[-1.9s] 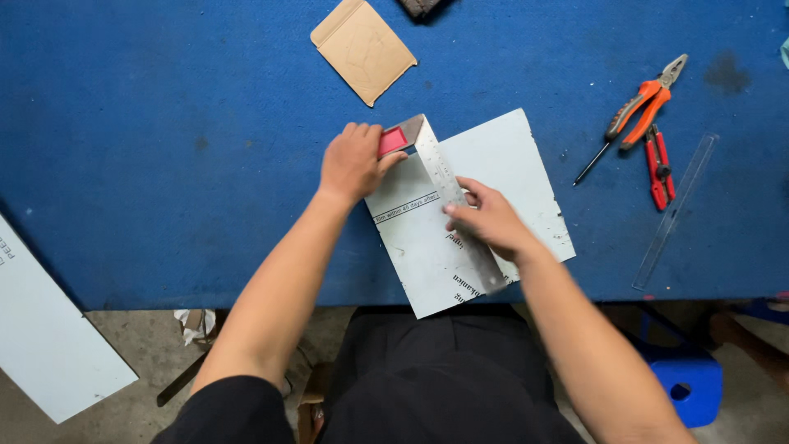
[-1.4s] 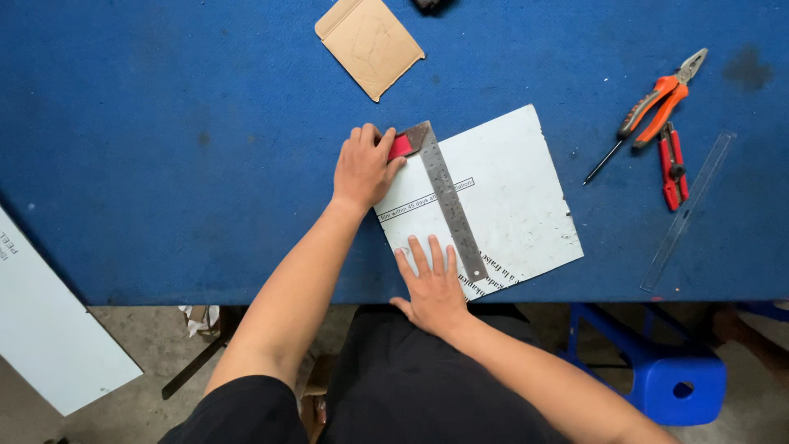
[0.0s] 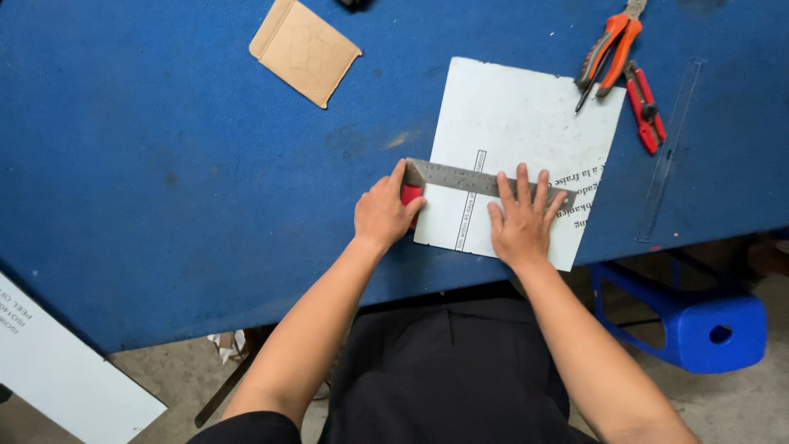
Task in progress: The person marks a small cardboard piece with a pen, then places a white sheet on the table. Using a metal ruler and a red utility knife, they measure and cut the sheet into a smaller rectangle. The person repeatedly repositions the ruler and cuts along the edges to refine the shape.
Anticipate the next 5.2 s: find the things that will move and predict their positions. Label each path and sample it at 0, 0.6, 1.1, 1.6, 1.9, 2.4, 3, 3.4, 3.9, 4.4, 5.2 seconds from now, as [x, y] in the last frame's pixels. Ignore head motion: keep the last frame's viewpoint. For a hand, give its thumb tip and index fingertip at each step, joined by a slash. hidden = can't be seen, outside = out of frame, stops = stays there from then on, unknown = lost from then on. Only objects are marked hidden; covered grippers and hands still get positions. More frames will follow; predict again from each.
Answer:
red utility knife: [645, 109] [645, 109] [645, 109] [645, 109] [645, 109] [645, 109] [606, 157] [488, 225] [452, 214] [484, 228] [484, 229]
left hand: [423, 202]/[402, 164] [424, 195]/[402, 157] [424, 200]/[402, 161] [423, 199]/[402, 161] [423, 203]/[407, 170] [467, 202]/[415, 183] [426, 203]/[411, 185] [455, 207]/[448, 189] [444, 210]/[438, 183] [477, 222]/[472, 193] [482, 223]/[477, 206]
right hand: [491, 204]/[498, 175] [499, 192]/[503, 176] [497, 195]/[502, 179] [498, 194]/[504, 179] [499, 194]/[504, 179] [555, 143]/[550, 141] [591, 142]/[589, 150] [493, 230]/[465, 206] [472, 237]/[459, 219] [494, 230]/[496, 218] [478, 242]/[488, 219]

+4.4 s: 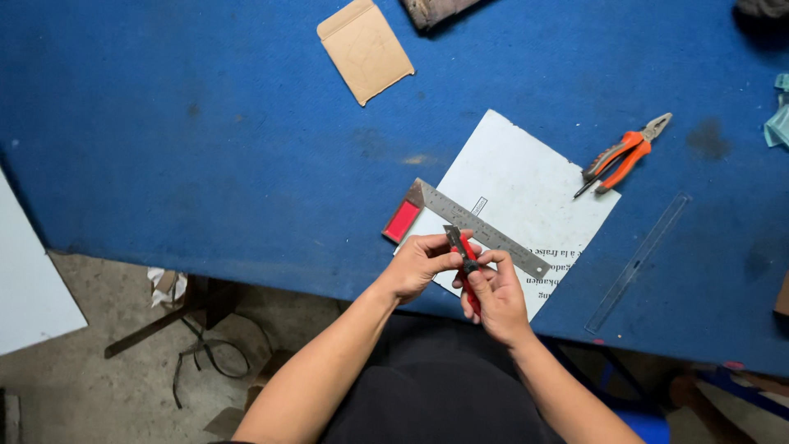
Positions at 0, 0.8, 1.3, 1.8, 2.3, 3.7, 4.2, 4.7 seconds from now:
red utility knife: [467, 266] [465, 268] [463, 239] [462, 234] [465, 227] [471, 213] stops
left hand: [465, 258]/[469, 231] [467, 261]/[467, 245] [470, 226]/[469, 210] [467, 212]/[468, 194] [469, 213]/[470, 198] [422, 212]/[412, 193] stops
right hand: [476, 271]/[481, 262] [457, 277]/[473, 260] [462, 236]/[473, 227] [463, 228]/[468, 215] [465, 225]/[472, 215] [459, 223]/[462, 203] [466, 221]/[468, 212] [466, 222]/[468, 214]

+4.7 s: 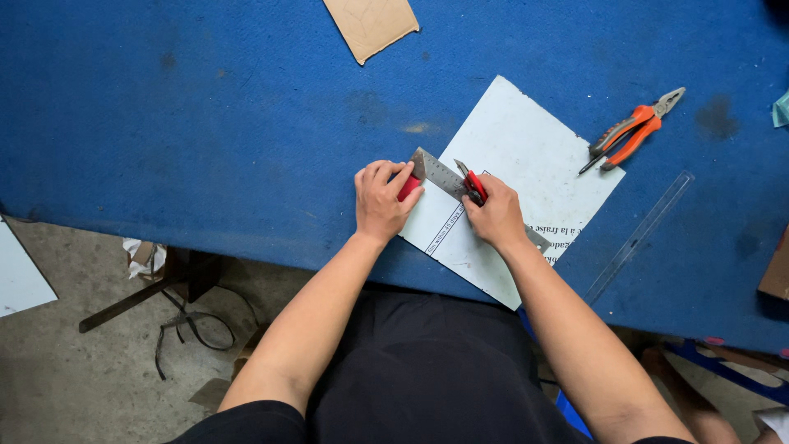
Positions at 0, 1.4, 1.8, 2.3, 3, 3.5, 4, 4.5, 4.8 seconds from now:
red utility knife: [476, 186] [474, 187] [475, 187] [474, 188] [443, 194] stops
left hand: [421, 188]/[412, 166] [421, 187]/[410, 167] [423, 187]/[410, 167] [421, 186]/[411, 168] [420, 187]/[410, 168] [428, 147]/[408, 159] stops
right hand: [466, 197]/[468, 188] [465, 198]/[468, 188] [466, 197]/[468, 186] [464, 196]/[467, 185] [440, 201]/[452, 202] [439, 205]/[450, 206] [441, 204]/[452, 208] stops

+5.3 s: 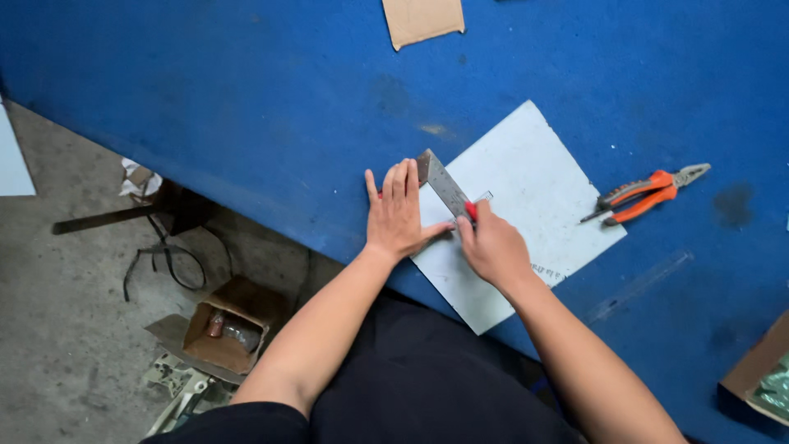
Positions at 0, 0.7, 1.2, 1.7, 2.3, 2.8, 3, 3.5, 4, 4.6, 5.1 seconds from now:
red utility knife: [472, 212] [490, 233] [446, 213] [419, 210] [424, 200] [434, 203] [438, 205] [448, 220] [456, 225] [456, 235] [456, 237]
left hand: [453, 226]/[414, 163] [453, 222]/[421, 172] [445, 213]/[420, 172] [433, 203]/[421, 171] stops
right hand: [456, 222]/[473, 222] [476, 243]/[490, 223] [447, 217]/[456, 220] [438, 208]/[447, 214] [438, 207]/[446, 213] [444, 212]/[449, 216] [446, 217]/[452, 219] [455, 228]/[461, 229] [460, 234]/[467, 235] [464, 236]/[470, 239] [464, 239]/[472, 241]

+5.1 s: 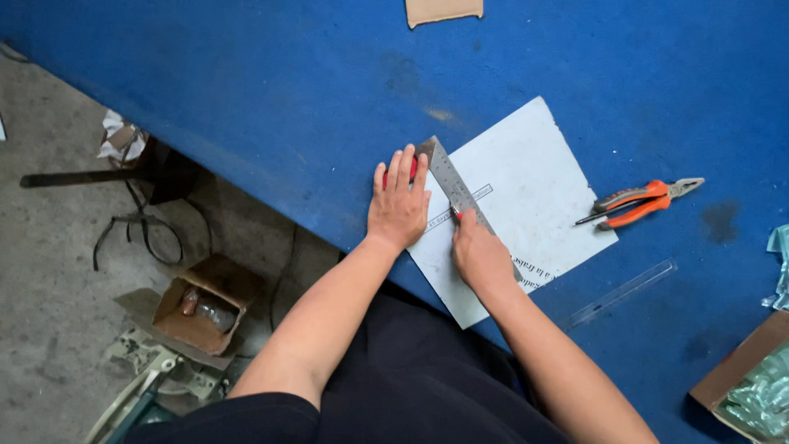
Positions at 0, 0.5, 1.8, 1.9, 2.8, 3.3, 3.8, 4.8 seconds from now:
metal try square with red handle: [454, 187] [453, 193] [463, 199] [467, 189] [464, 247] [483, 293] [452, 279] [393, 202]
red utility knife: [460, 216] [516, 255] [523, 250] [534, 260] [548, 307] stops
left hand: [429, 189]/[424, 156] [427, 190]/[422, 156] [413, 181]/[420, 145] [416, 165]/[423, 132] [465, 201]/[503, 196] [433, 221]/[424, 220] [356, 248]/[349, 251] [441, 143]/[462, 87]
right hand: [458, 230]/[465, 233] [526, 241]/[518, 237] [515, 234]/[523, 234] [532, 242]/[538, 243] [457, 245]/[463, 234] [481, 294]/[484, 290] [446, 277]/[456, 265] [368, 268]/[380, 264]

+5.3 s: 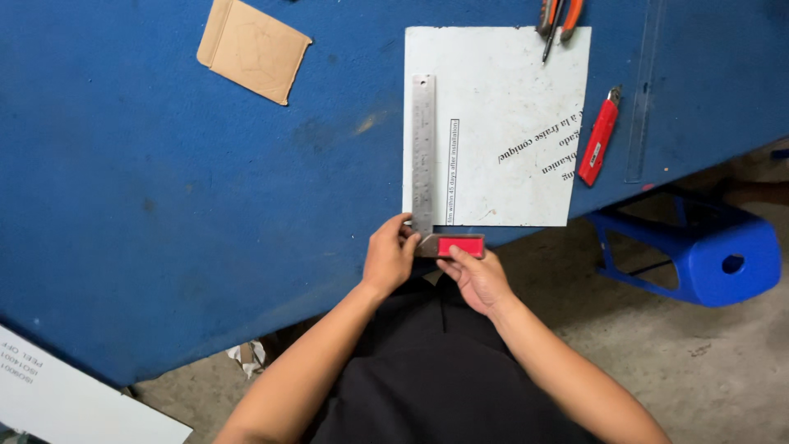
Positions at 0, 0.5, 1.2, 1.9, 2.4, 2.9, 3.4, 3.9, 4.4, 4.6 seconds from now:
metal try square with red handle: [424, 187] [430, 185] [447, 179] [454, 174] stops
left hand: [417, 237]/[412, 216] [423, 234]/[416, 208] [413, 265]/[411, 229] [405, 254]/[396, 218] stops
right hand: [448, 248]/[452, 239] [462, 253]/[481, 248] [426, 266]/[427, 249] [446, 248]/[450, 232] stops

